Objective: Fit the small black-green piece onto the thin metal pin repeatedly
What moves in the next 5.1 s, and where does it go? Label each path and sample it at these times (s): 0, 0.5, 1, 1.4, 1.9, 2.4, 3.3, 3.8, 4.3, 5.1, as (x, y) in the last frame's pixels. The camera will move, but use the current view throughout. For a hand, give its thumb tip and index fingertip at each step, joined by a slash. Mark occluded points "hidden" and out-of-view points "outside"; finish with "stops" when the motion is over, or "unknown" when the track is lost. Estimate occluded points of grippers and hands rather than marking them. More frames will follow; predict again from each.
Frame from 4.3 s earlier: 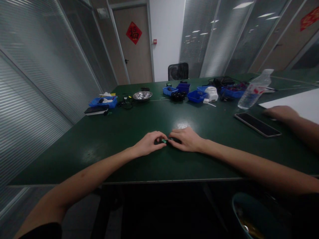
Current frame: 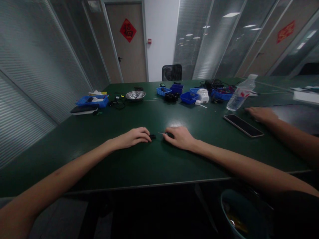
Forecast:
small black plastic housing: (152, 137) (83, 124) (69, 128) stops
left hand: (148, 141)/(152, 143) (83, 128)/(82, 127) (65, 130)/(61, 126) (58, 129)/(55, 131) (62, 125)/(59, 124) (70, 125)/(67, 125) (70, 125)/(64, 126) (69, 124)/(64, 126) (69, 125)/(69, 126) (68, 125)/(65, 126)

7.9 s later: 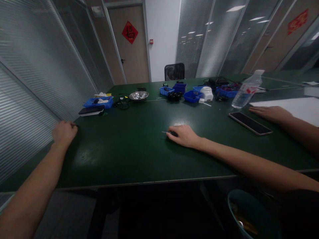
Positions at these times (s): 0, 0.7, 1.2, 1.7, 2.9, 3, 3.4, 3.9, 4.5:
small black-handled screwdriver: (169, 133) (170, 133) (169, 132) (170, 133) (172, 139) (172, 139) (171, 139) (170, 140) (171, 133)
small black plastic housing: (75, 125) (76, 127) (81, 125) (86, 124) (158, 140) (157, 140) (158, 141) stops
right hand: (167, 135)/(169, 135) (167, 135)/(170, 135) (167, 135)/(169, 135) (167, 135)/(169, 135) (169, 140)/(171, 141) (169, 140)/(171, 142) (168, 141)/(171, 142) (167, 142)/(171, 143) (168, 134)/(170, 135)

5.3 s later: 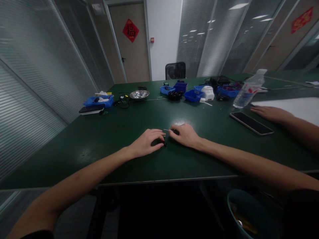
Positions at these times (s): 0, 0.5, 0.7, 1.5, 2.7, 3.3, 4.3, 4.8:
small black plastic housing: (160, 142) (117, 124) (84, 126) (75, 126) stops
left hand: (162, 146)/(165, 142) (119, 127)/(119, 123) (87, 126)/(85, 124) (79, 126)/(76, 125) (76, 126)/(75, 126) (74, 125)/(74, 126) (76, 125)/(72, 127) (74, 124)/(71, 126)

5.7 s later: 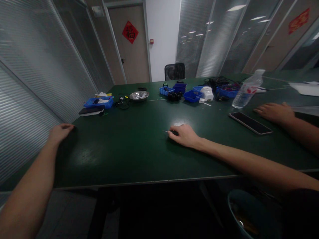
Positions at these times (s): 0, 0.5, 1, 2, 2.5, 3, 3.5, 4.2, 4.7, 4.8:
small black-handled screwdriver: (171, 132) (171, 132) (171, 132) (171, 132) (171, 136) (171, 138) (171, 139) (170, 140) stops
small black plastic housing: (73, 127) (73, 127) (74, 127) (76, 125) (153, 138) (157, 142) (158, 141) stops
tiny green circuit board: hidden hidden hidden hidden (154, 137) (158, 140) (158, 140) (158, 140) (158, 140) (161, 141)
left hand: (73, 127)/(72, 128) (74, 125)/(71, 127) (75, 127)/(71, 127) (78, 126)/(76, 124) (151, 136)/(152, 130) (159, 143)/(159, 140) (159, 144)/(159, 142) (160, 143)/(159, 143) (161, 144)/(159, 144) (162, 146)/(160, 144)
right hand: (168, 133)/(171, 135) (168, 133)/(171, 135) (168, 133)/(170, 135) (168, 133)/(170, 134) (168, 136)/(170, 137) (169, 140)/(170, 141) (169, 141)/(172, 143) (168, 142)/(171, 143) (167, 143)/(170, 143) (166, 144)/(170, 144)

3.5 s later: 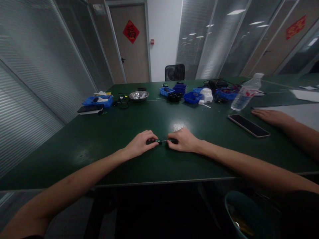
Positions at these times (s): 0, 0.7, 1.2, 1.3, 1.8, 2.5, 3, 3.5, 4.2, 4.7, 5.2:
small black-handled screwdriver: (170, 140) (169, 141) (169, 141) (168, 143) (168, 139) (169, 141) (168, 138) (170, 134) stops
small black plastic housing: (157, 142) (157, 143) (157, 142) (159, 144) (159, 142) (158, 143) (158, 143) (156, 146) (157, 145) (91, 122) (75, 123)
left hand: (159, 144)/(159, 142) (159, 144)/(159, 144) (160, 144)/(158, 144) (161, 146)/(159, 145) (161, 146)/(160, 143) (160, 147)/(159, 144) (160, 148)/(159, 144) (158, 149)/(158, 146) (158, 148)/(161, 145) (95, 123)/(93, 122) (80, 123)/(77, 127)
right hand: (168, 142)/(171, 144) (168, 143)/(170, 144) (167, 144)/(169, 144) (166, 145)/(169, 145) (166, 141)/(169, 141) (166, 144)/(170, 144) (166, 139)/(168, 139) (167, 134)/(170, 136) stops

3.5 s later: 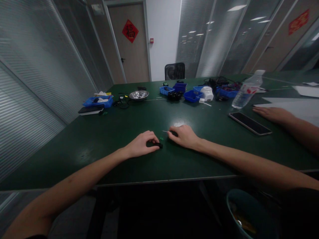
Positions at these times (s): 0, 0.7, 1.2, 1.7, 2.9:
small black plastic housing: (157, 145) (157, 144) (92, 122) (76, 124) (79, 125)
left hand: (159, 148)/(159, 145) (158, 147)/(162, 144) (96, 123)/(93, 122) (81, 124)/(78, 128) (80, 123)/(77, 126)

